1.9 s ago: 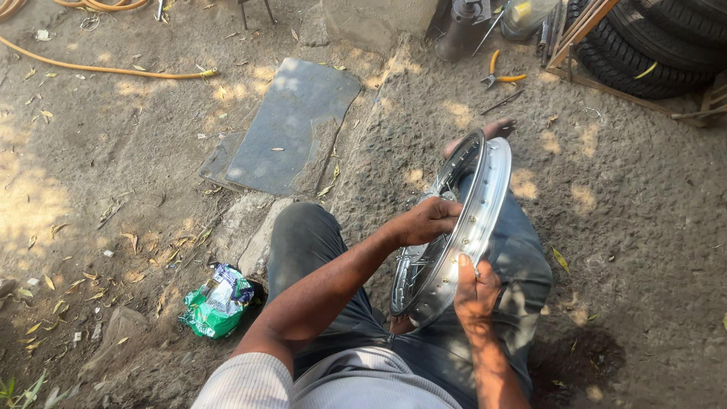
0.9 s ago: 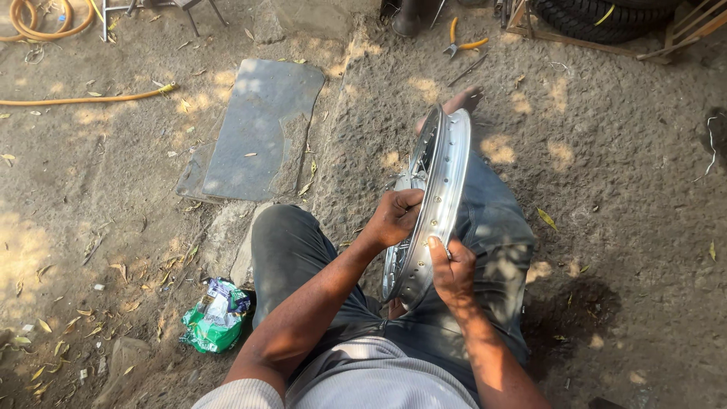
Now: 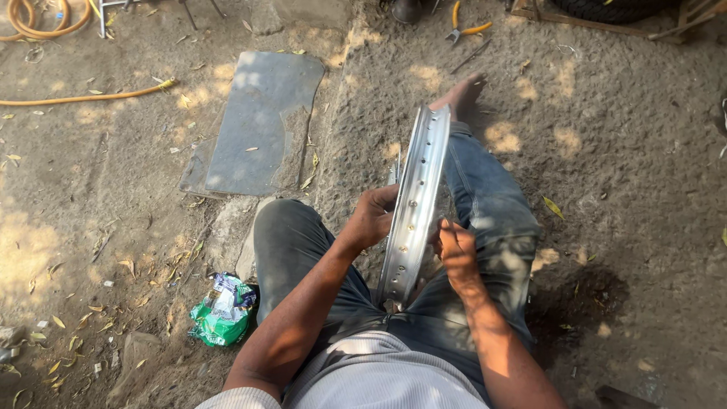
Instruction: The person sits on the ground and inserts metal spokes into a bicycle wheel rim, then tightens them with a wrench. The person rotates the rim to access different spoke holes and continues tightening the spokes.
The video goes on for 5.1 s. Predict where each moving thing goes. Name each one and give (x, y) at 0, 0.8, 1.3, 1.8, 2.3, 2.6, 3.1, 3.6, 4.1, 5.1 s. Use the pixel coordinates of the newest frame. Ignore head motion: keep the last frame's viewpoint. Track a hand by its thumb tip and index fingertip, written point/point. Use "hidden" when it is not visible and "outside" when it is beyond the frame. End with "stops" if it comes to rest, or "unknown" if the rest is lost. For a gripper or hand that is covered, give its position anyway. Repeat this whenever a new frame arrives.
small metal spoke nipples: hidden hidden hidden hidden hidden hidden (468, 215) (436, 213) (444, 211) (444, 208)
left hand: (415, 214)/(418, 203) (411, 211)/(410, 208) (402, 213)/(409, 203) (409, 221)/(415, 208) (405, 215)/(409, 217) (415, 216)/(413, 214) (408, 218)/(419, 212) (414, 214)/(414, 212) (415, 216)/(420, 205) (410, 210)/(414, 210)
right hand: (442, 221)/(436, 237) (445, 225)/(438, 232) (433, 231)/(428, 233) (440, 225)/(431, 231) (444, 216)/(433, 236) (442, 216)/(432, 231) (448, 210)/(448, 211) (422, 195)/(426, 192) (427, 194)/(429, 192) (427, 193)/(428, 190)

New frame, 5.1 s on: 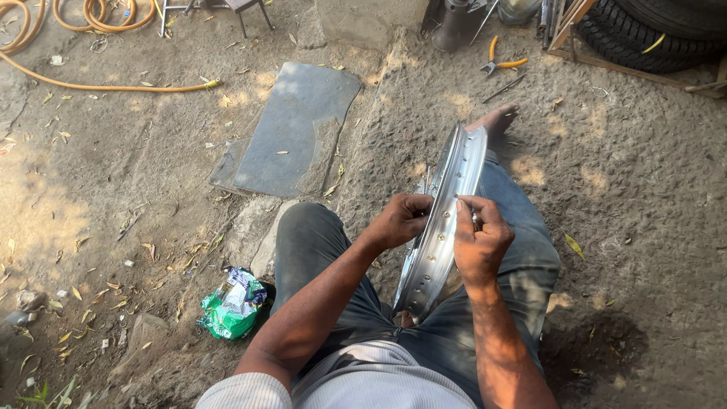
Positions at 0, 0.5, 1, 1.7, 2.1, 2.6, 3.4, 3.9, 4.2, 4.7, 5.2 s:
small metal spoke nipples: (475, 219) (474, 220) (473, 220) (473, 219) (470, 222) (460, 226) (460, 229) stops
right hand: (460, 203)/(461, 200) (460, 204)/(462, 200) (460, 204)/(462, 200) (459, 203)/(460, 200) (456, 208)/(458, 205) (441, 219)/(451, 209) (443, 223)/(450, 209) stops

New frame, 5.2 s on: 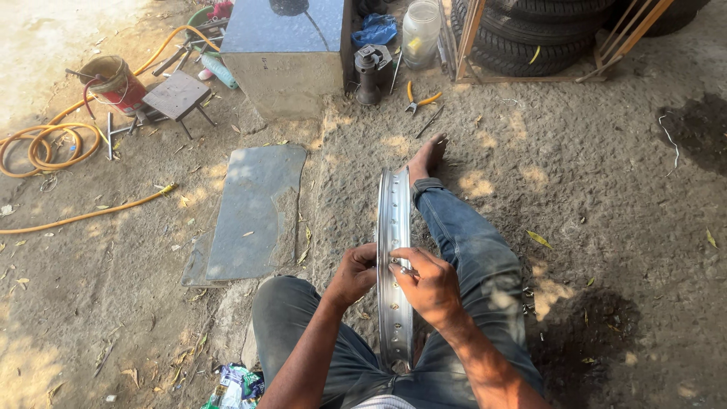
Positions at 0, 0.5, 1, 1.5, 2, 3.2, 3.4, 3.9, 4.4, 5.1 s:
silver spoked wheel rim: (394, 268) (394, 265) (392, 264) (400, 260) (442, 204) (416, 265) (411, 271) (408, 273) (409, 272) (415, 277)
small metal spoke nipples: (406, 269) (403, 266) (403, 261) (552, 240) hidden (434, 325) (457, 280) (475, 269) hidden hidden
left hand: (395, 270)/(399, 258) (397, 270)/(400, 263) (376, 245)/(381, 261) (400, 272)/(403, 272) (424, 239)/(421, 252) (406, 242)/(407, 257) (400, 241)/(403, 254) (403, 237)/(406, 250) (413, 236)/(421, 249) (422, 239)/(421, 235)
right hand: (392, 267)/(395, 253) (394, 263)/(396, 251) (398, 260)/(401, 252) (539, 232)/(547, 229) (542, 291)/(547, 294) (421, 322)/(422, 318) (437, 278)/(442, 287) (452, 272)/(444, 262) (434, 265)/(428, 247) (431, 260)/(428, 247)

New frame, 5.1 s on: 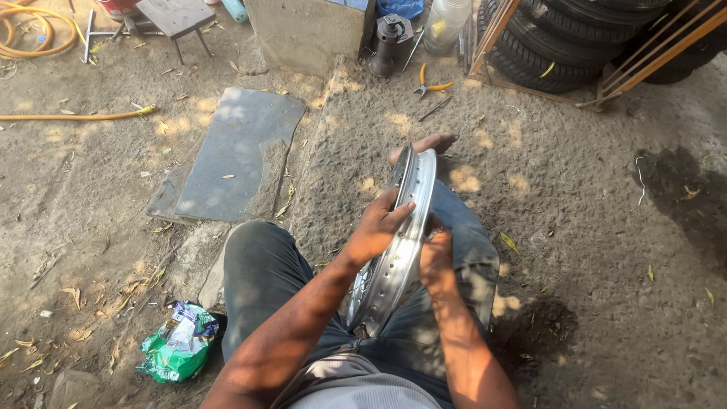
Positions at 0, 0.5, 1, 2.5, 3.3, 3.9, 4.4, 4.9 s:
left hand: (411, 205)/(410, 202) (396, 204)/(402, 209) (401, 200)/(404, 211) (400, 210)/(390, 215) stops
right hand: (412, 228)/(413, 216) (401, 225)/(399, 216) (404, 230)/(401, 217) (408, 233)/(405, 222) (405, 235)/(403, 224) stops

